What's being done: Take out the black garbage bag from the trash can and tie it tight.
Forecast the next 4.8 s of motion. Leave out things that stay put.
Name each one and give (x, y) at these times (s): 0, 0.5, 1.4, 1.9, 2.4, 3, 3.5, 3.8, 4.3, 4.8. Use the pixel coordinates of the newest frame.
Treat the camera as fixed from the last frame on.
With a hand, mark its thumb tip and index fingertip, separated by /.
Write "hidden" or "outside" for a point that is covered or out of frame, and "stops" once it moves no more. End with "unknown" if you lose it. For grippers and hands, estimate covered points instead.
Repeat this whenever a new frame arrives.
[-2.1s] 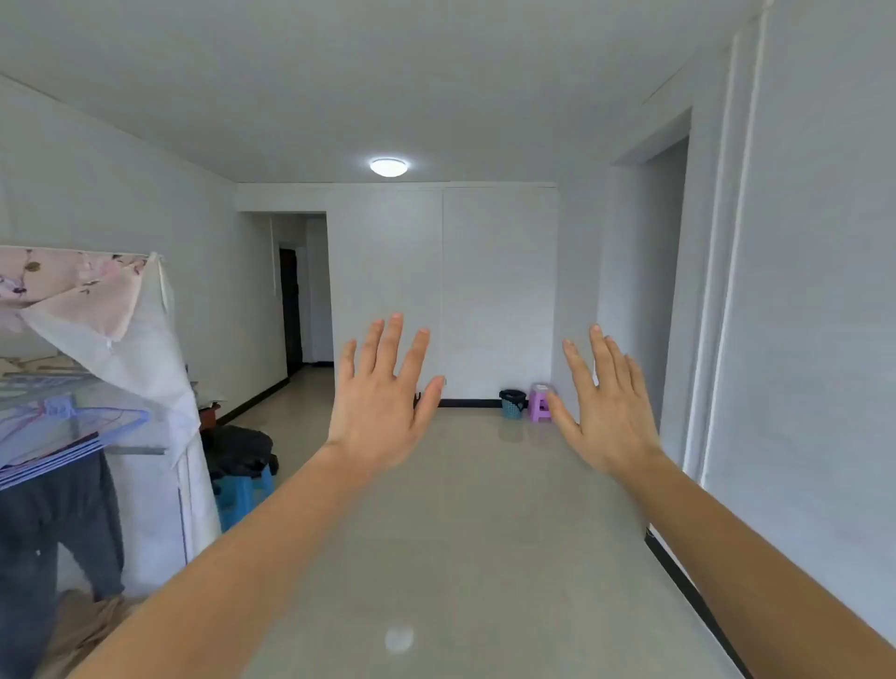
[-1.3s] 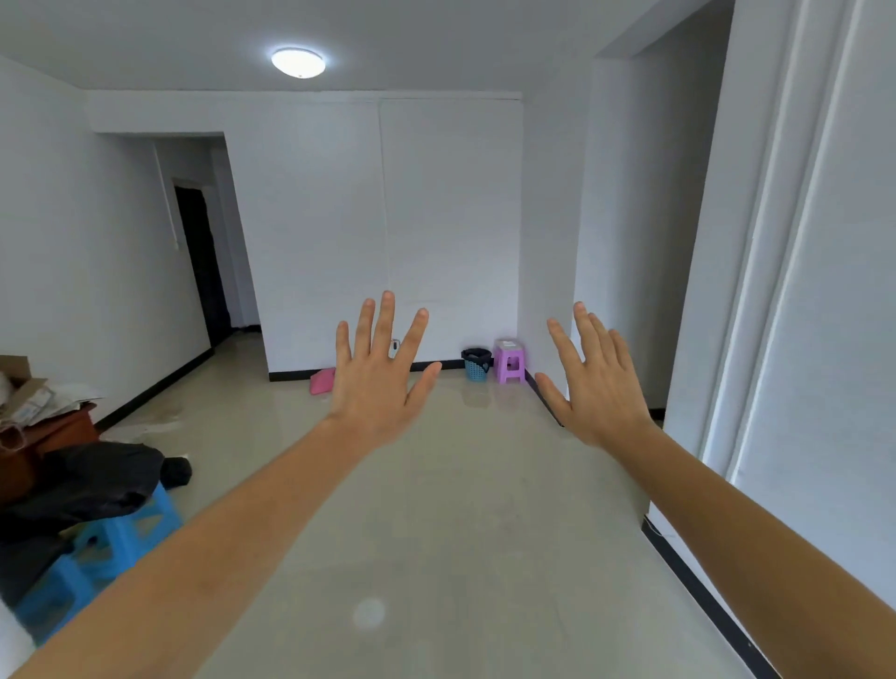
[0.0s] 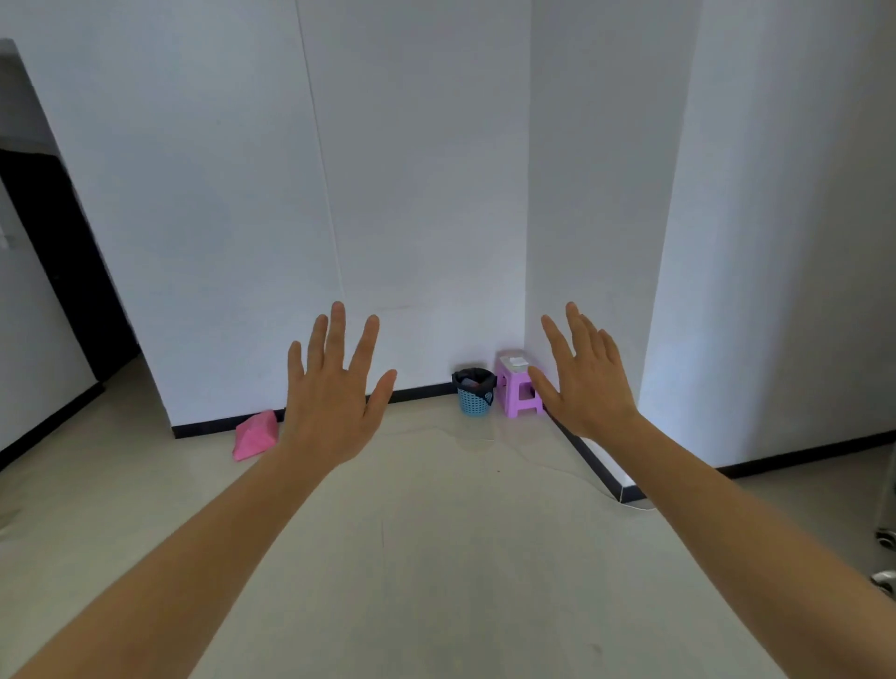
left hand: (389, 376)/(370, 324) (380, 295)/(368, 272) (413, 264)/(409, 252) (435, 267)/(435, 258) (456, 292)/(455, 288) (452, 370)/(448, 373) (451, 380)/(459, 382) (457, 364)/(459, 368) (469, 361)/(473, 358) (464, 353)/(464, 349)
right hand: (533, 370)/(551, 321) (449, 304)/(458, 277) (462, 271)/(469, 259) (465, 280)/(474, 274) (483, 304)/(492, 304) (483, 375)/(492, 387) (490, 402)/(489, 399) (500, 382)/(495, 387) (486, 375)/(487, 372) (488, 356)/(494, 354)

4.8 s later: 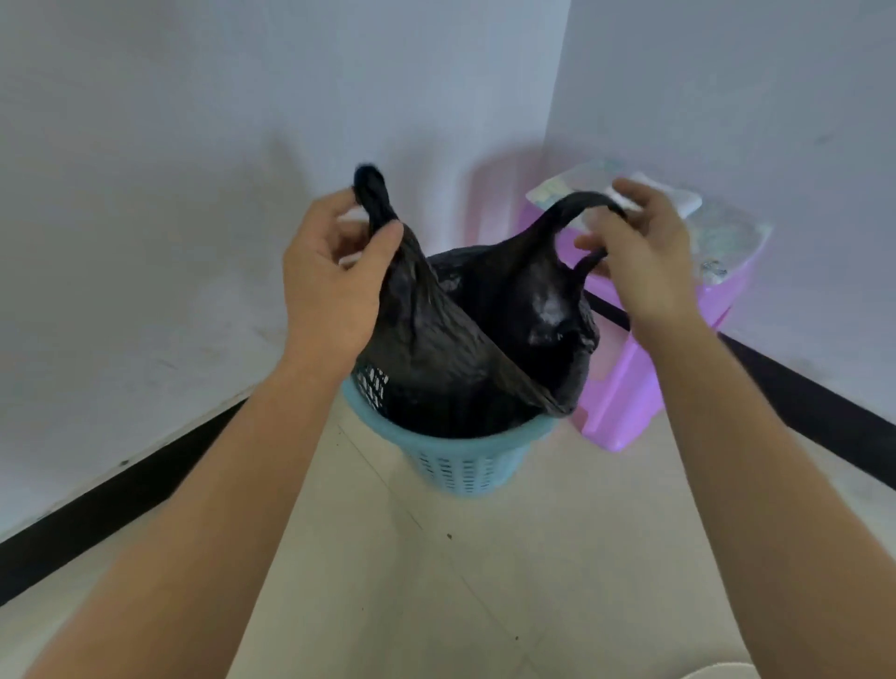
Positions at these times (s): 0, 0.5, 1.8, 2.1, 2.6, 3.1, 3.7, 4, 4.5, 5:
black garbage bag with trash: (469, 336) (481, 353) (478, 357) (474, 364) (467, 374) (473, 379) (480, 386) (483, 390) (484, 382) (474, 393)
left hand: (395, 228)/(375, 196) (386, 239)/(358, 232) (407, 235)/(407, 228) (444, 207)/(404, 198) (481, 269)/(472, 277) (409, 262)/(402, 253) (473, 331)/(487, 313) (464, 278)/(467, 313) (453, 277)/(456, 320) (441, 317)/(429, 312)
right hand: (592, 216)/(606, 187) (586, 243)/(604, 297) (512, 286)/(521, 287) (505, 244)/(541, 292) (462, 320)/(496, 339) (534, 291)/(529, 325) (486, 323)/(498, 364) (499, 337)/(490, 348) (513, 249)/(507, 254) (498, 317)/(489, 291)

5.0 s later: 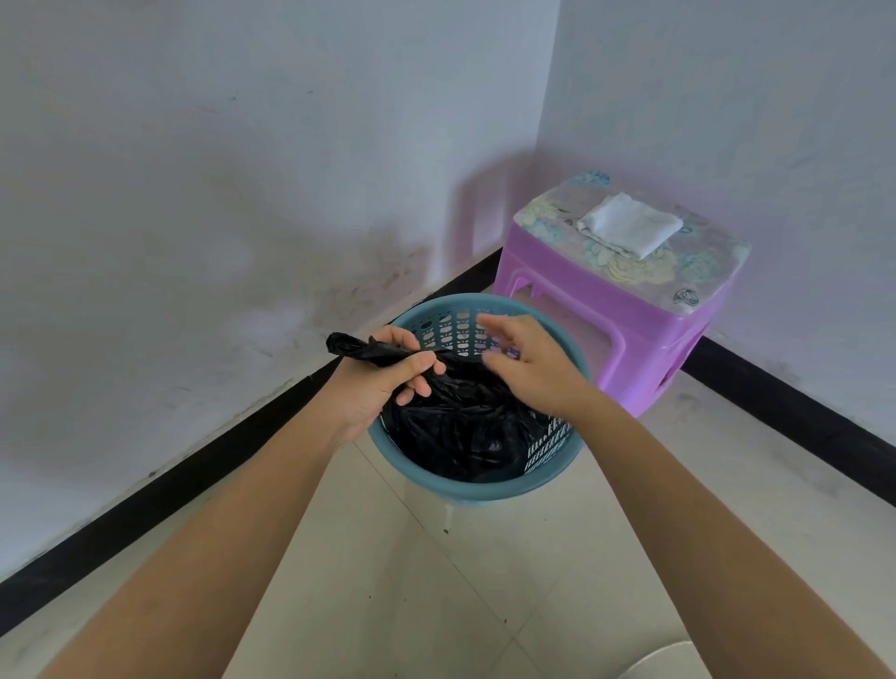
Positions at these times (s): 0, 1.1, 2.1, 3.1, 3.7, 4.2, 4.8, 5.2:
black garbage bag with trash: (462, 420) (463, 416) (416, 433) (402, 431) (384, 433) (384, 431) (375, 433) (376, 435)
left hand: (430, 357)/(419, 353) (405, 345)/(407, 343) (374, 337)/(377, 331) (345, 361)/(347, 368) (317, 354)/(317, 362) (320, 357)/(326, 358) (329, 363)/(332, 377) (349, 348)/(358, 359)
right hand: (483, 352)/(475, 324) (509, 312)/(476, 325) (535, 376)/(533, 394) (440, 368)/(454, 336) (414, 397)/(409, 411) (412, 373)/(415, 389) (394, 382)/(383, 373) (376, 385)/(377, 368)

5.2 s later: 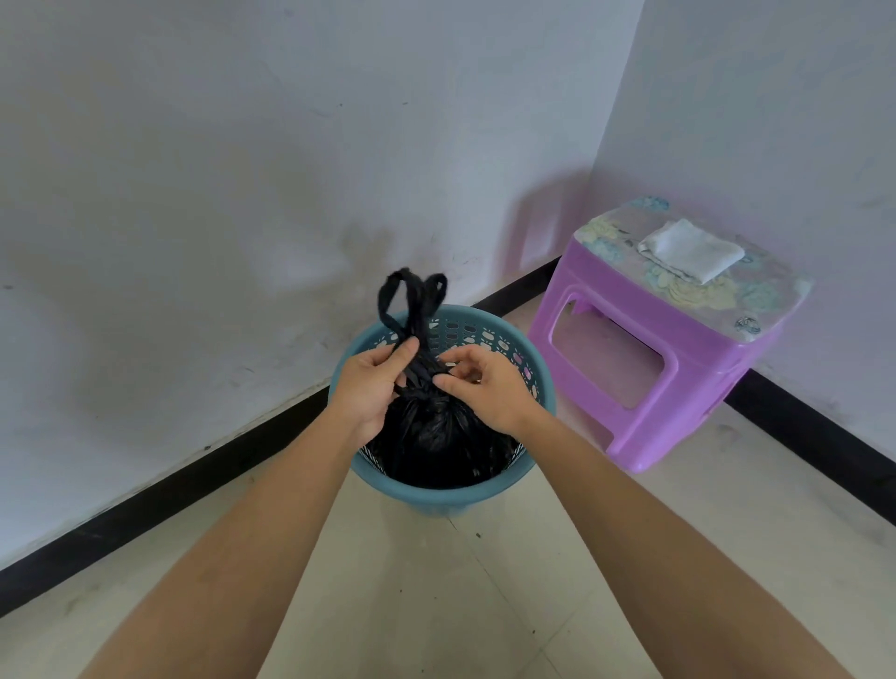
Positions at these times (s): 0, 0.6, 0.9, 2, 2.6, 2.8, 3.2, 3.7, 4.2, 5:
black garbage bag with trash: (434, 430) (431, 434) (444, 432) (436, 436) (435, 440) (431, 442) (436, 451) (443, 451) stops
left hand: (417, 343)/(424, 355) (446, 369)/(447, 364) (440, 357)/(447, 378) (395, 359)/(403, 383) (421, 409)/(393, 407) (411, 392)/(408, 393) (423, 398)/(430, 386) (439, 401)/(433, 380) (417, 411)/(412, 404) (402, 352)/(343, 299)
right hand: (437, 381)/(438, 366) (443, 393)/(436, 392) (453, 369)/(451, 345) (453, 385)/(445, 397) (454, 405)/(425, 371) (442, 404)/(437, 402) (433, 419)/(445, 416) (434, 432)/(455, 423) (451, 405)/(444, 379) (482, 406)/(486, 408)

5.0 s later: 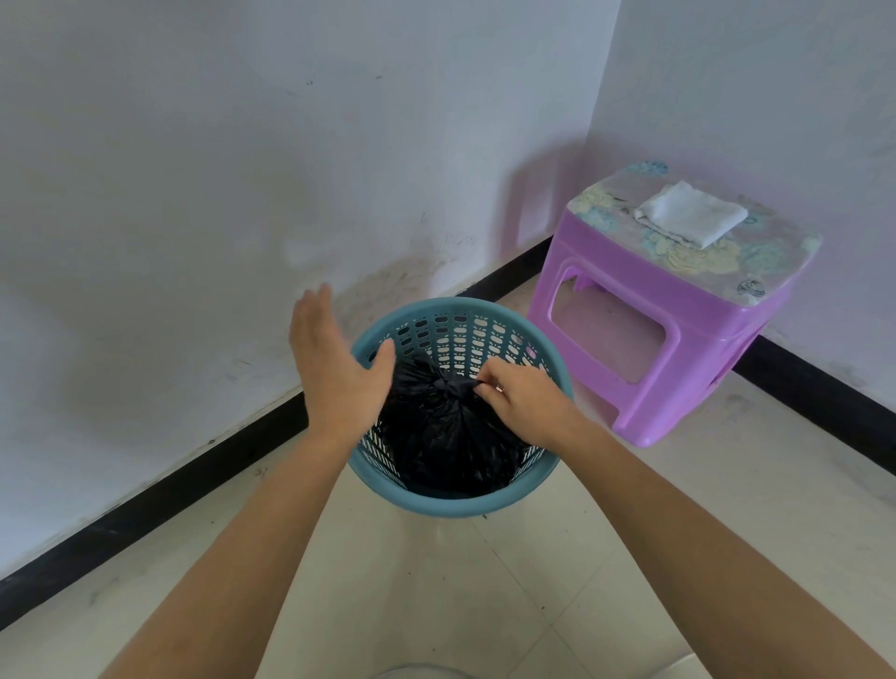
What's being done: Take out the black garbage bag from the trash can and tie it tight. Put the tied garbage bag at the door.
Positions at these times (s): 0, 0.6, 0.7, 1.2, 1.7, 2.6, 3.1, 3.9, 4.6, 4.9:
black garbage bag with trash: (445, 430) (445, 425) (446, 413) (422, 268) hidden hidden hidden hidden hidden hidden
left hand: (391, 336)/(327, 285) (393, 364)/(406, 350) (393, 342)/(403, 327) (316, 84)/outside unknown
right hand: (477, 387)/(482, 388) (446, 413)/(467, 362) (450, 388)/(470, 354) (497, 77)/(497, 59) unknown

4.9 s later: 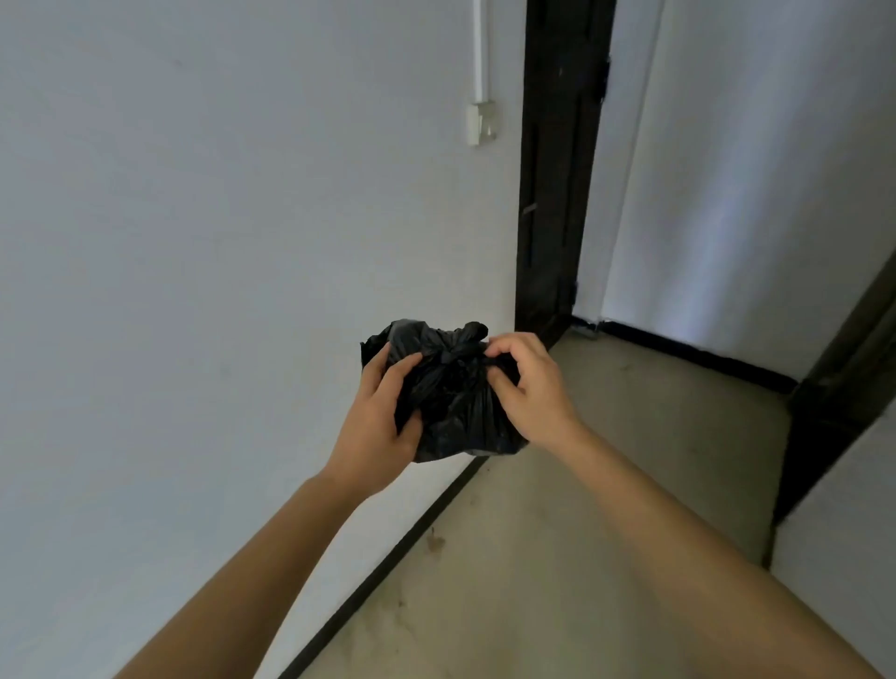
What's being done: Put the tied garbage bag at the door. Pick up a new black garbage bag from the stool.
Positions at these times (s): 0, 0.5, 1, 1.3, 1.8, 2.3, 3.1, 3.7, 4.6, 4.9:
black garbage bag with trash: (448, 392) (545, 323) (533, 367) (525, 444) (513, 466) (510, 473) (510, 473) hidden hidden hidden
left hand: (416, 412)/(420, 354) (523, 301)/(537, 271) (520, 339)/(527, 329) (513, 395)/(513, 388) (499, 431)/(495, 429) (502, 403)/(495, 399) (352, 344)/(319, 329) unknown
right hand: (492, 370)/(485, 357) (576, 296)/(572, 285) (560, 332)/(557, 328) (550, 393)/(547, 393) (530, 425)/(526, 428) (532, 405)/(534, 400) (384, 308)/(371, 287) unknown

